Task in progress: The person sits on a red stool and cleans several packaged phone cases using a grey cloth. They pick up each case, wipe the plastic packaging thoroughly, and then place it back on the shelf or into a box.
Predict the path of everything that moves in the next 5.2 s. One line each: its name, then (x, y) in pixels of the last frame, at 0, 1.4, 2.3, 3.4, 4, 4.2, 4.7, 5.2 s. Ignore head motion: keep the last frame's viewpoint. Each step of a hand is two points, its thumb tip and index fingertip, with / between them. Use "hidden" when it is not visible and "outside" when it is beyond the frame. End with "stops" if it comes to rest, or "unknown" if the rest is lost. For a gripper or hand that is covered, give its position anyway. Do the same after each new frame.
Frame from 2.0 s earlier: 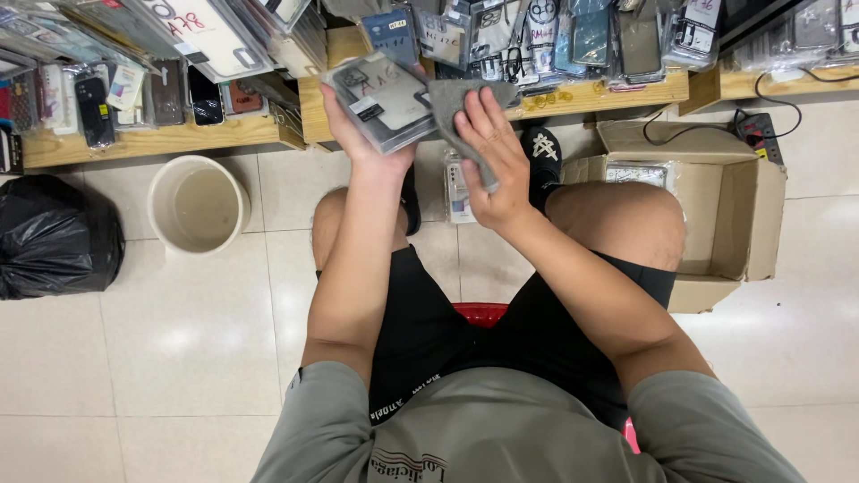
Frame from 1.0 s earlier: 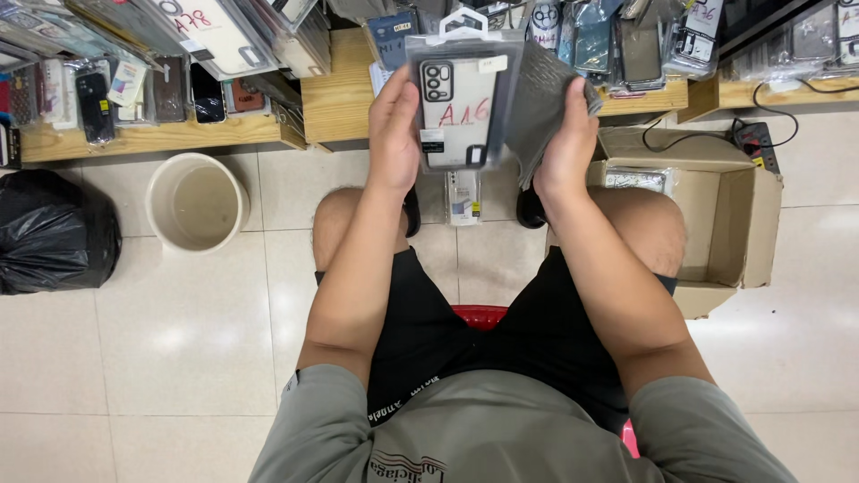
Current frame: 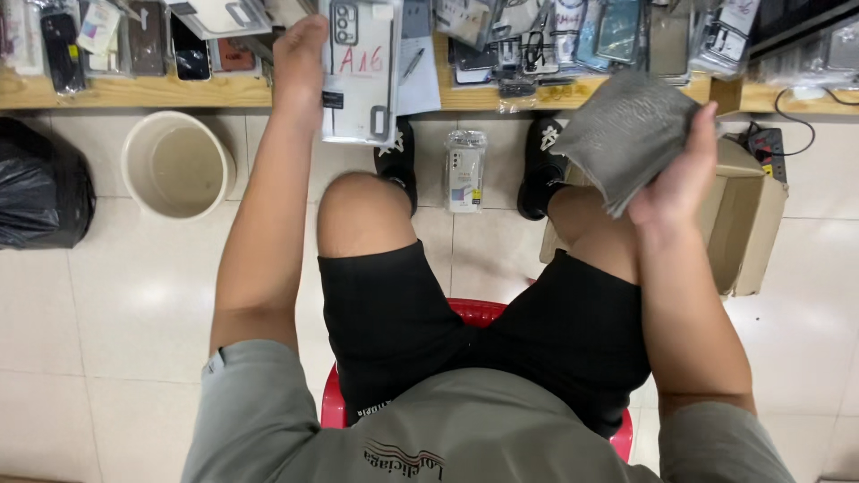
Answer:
grey cloth: (625, 134) (634, 113) (654, 100) (670, 109) (681, 98) (681, 99) (610, 144) (585, 89)
white phone case in clear bag with yellow sticker: (464, 172) (464, 172) (464, 172) (502, 192) (522, 179) (534, 166) (519, 123) (490, 66)
left hand: (320, 22)/(329, 22) (375, 99)/(347, 67) (472, 208)/(458, 169) (522, 216)/(480, 206) (524, 202)/(513, 201) (533, 187)/(521, 186) (507, 187)/(505, 154) (490, 127)/(487, 68)
right hand: (711, 106)/(659, 88) (715, 94)/(679, 73) (747, 70)/(690, 63) (756, 91)/(725, 66) (772, 74)/(715, 56) (771, 73)/(717, 57) (635, 90)/(617, 109) (637, 57)/(613, 64)

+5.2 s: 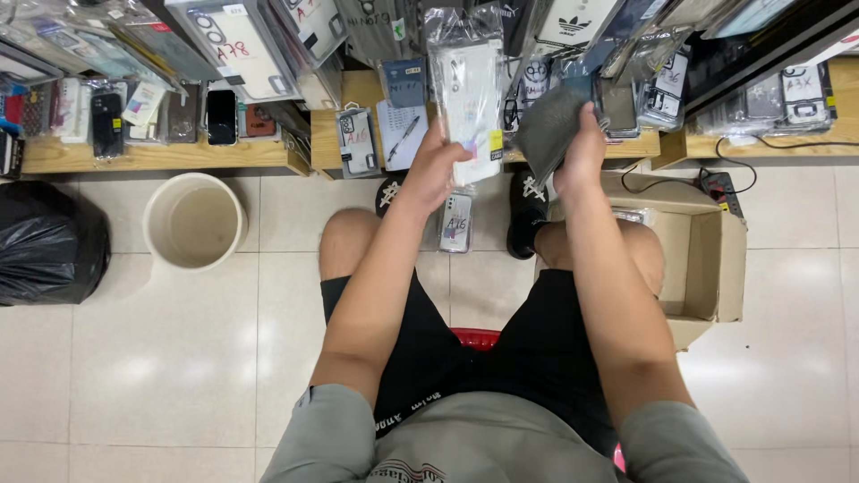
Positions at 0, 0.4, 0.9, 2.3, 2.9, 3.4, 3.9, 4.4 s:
grey cloth: (550, 127) (517, 70) (486, 134) (456, 156) (516, 151) (500, 122) (484, 166) (503, 117)
white phone case in clear bag with yellow sticker: (470, 107) (493, 132) (487, 84) (443, 97) (427, 104) (467, 117) (429, 100) (469, 123)
left hand: (472, 153)/(467, 108) (493, 181)/(495, 115) (441, 115)/(482, 111) (423, 107)/(426, 90) (414, 101)/(406, 76) (446, 119)/(446, 99) (405, 99)/(393, 76) (454, 124)/(451, 100)
right hand: (587, 99)/(571, 109) (498, 128)/(493, 67) (458, 189)/(451, 141) (433, 214)/(421, 169) (556, 147)/(549, 145) (490, 145)/(503, 103) (494, 156)/(479, 157) (494, 139)/(485, 131)

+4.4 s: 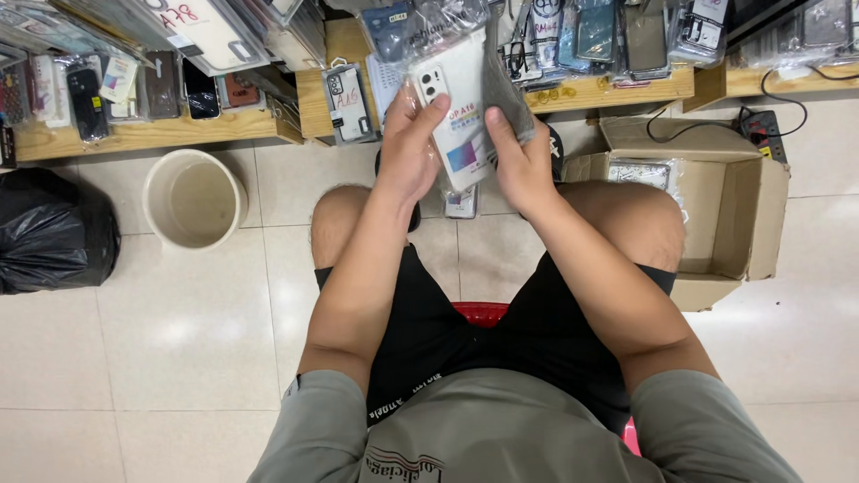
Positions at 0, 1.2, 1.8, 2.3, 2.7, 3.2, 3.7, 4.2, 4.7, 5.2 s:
grey cloth: (503, 83) (537, 98) (522, 133) (515, 135) (535, 102) (453, 144) (509, 70) (558, 78) (502, 85) (434, 181)
white phone case in clear bag with yellow sticker: (454, 107) (442, 78) (455, 88) (464, 101) (459, 92) (433, 74) (471, 142) (471, 113) (465, 142) (431, 100)
left hand: (444, 97)/(440, 65) (470, 103)/(454, 70) (480, 110)/(468, 87) (494, 114)/(487, 101) (480, 112)/(478, 92) (407, 89)/(397, 112) (461, 107)/(499, 93) (440, 95)/(496, 80) (462, 113)/(499, 97) (415, 75)/(422, 52)
right hand: (493, 112)/(483, 99) (531, 97)/(535, 81) (526, 79)/(530, 81) (536, 95)/(507, 95) (554, 76)/(521, 73) (430, 210)/(420, 157) (473, 132)/(474, 67) (586, 92)/(582, 79) (479, 134)/(487, 75) (430, 240)/(416, 189)

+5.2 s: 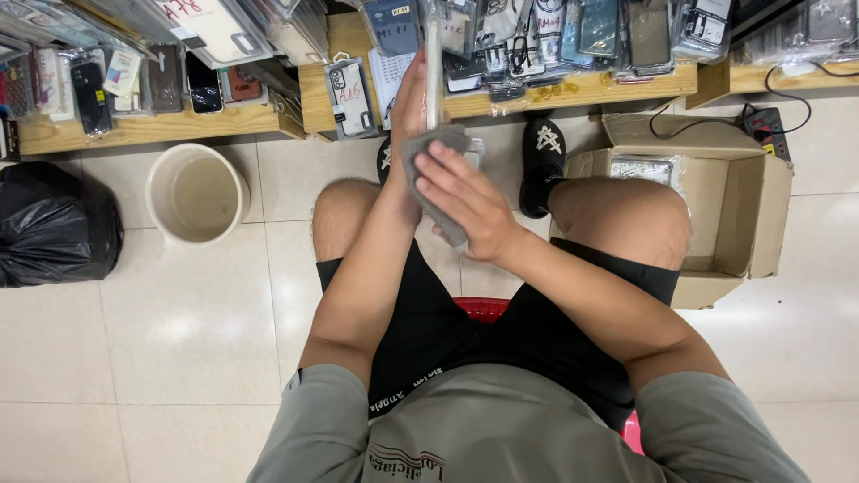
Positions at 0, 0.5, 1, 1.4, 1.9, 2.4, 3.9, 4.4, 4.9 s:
grey cloth: (436, 174) (501, 75) (438, 174) (498, 97) (453, 152) (496, 75) (532, 87) (547, 76) (494, 98)
white phone case in clear bag with yellow sticker: (434, 94) (482, 135) (411, 88) (467, 111) (439, 92) (468, 138) (465, 110) (467, 116) (466, 128)
left hand: (417, 69)/(424, 46) (483, 112)/(471, 78) (394, 68)/(379, 40) (473, 105)/(449, 64) (398, 82)/(453, 51) (463, 119)/(489, 88) (462, 107)/(456, 82) (468, 118)/(458, 69) (472, 131)/(485, 113)
right hand: (432, 233)/(417, 182) (501, 109)/(494, 68) (444, 206)/(429, 161) (500, 130)/(495, 81) (449, 215)/(430, 163) (474, 138)/(466, 66) (548, 103)/(539, 68) (579, 81)/(561, 75) (478, 129)/(472, 83)

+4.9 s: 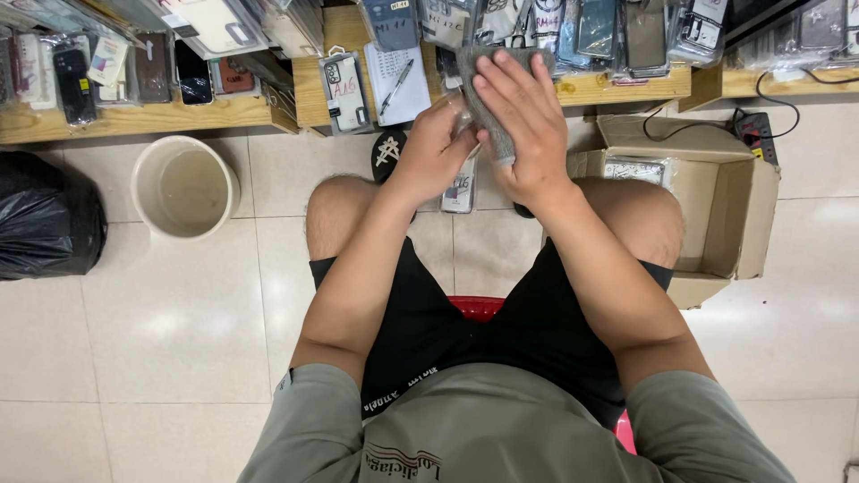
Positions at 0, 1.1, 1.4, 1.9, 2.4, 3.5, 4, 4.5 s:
grey cloth: (497, 94) (482, 116) (497, 105) (528, 101) (492, 95) (487, 102) (492, 104) (531, 105)
white phone case in clear bag with yellow sticker: (466, 123) (460, 170) (466, 159) (481, 144) (480, 169) (467, 175) (464, 179) (472, 161)
left hand: (472, 127)/(486, 109) (484, 135)/(495, 113) (485, 143)/(502, 129) (487, 150)/(500, 119) (480, 155)/(490, 99) (478, 159)/(487, 81) (468, 161)/(478, 105) (466, 146)/(475, 63)
right hand: (480, 126)/(475, 78) (457, 170)/(435, 107) (467, 150)/(459, 89) (526, 93)/(508, 56) (482, 137)/(471, 82) (468, 147)/(450, 97) (482, 151)/(459, 120) (551, 92)/(544, 98)

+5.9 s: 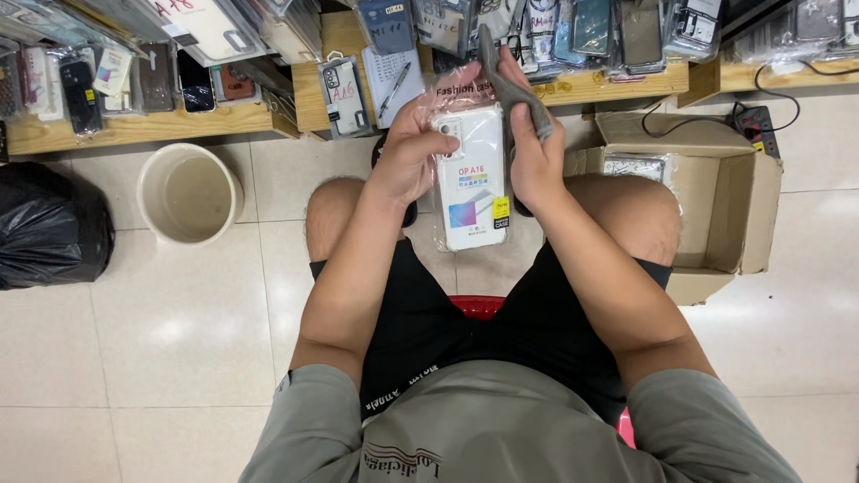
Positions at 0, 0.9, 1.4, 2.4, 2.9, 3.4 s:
grey cloth: (513, 91) (537, 111) (552, 105) (471, 118) (525, 56) (490, 114)
white phone case in clear bag with yellow sticker: (470, 168) (467, 142) (488, 104) (463, 68) (485, 122) (424, 58)
left hand: (463, 143)/(472, 70) (464, 113)/(463, 50) (500, 119)/(479, 69) (418, 79)/(454, 66) (492, 148)/(491, 79) (408, 68)/(397, 35)
right hand: (515, 106)/(504, 65) (498, 98)/(516, 77) (524, 79)/(539, 59) (439, 173)/(423, 117) (506, 87)/(504, 24) (467, 171)/(462, 111)

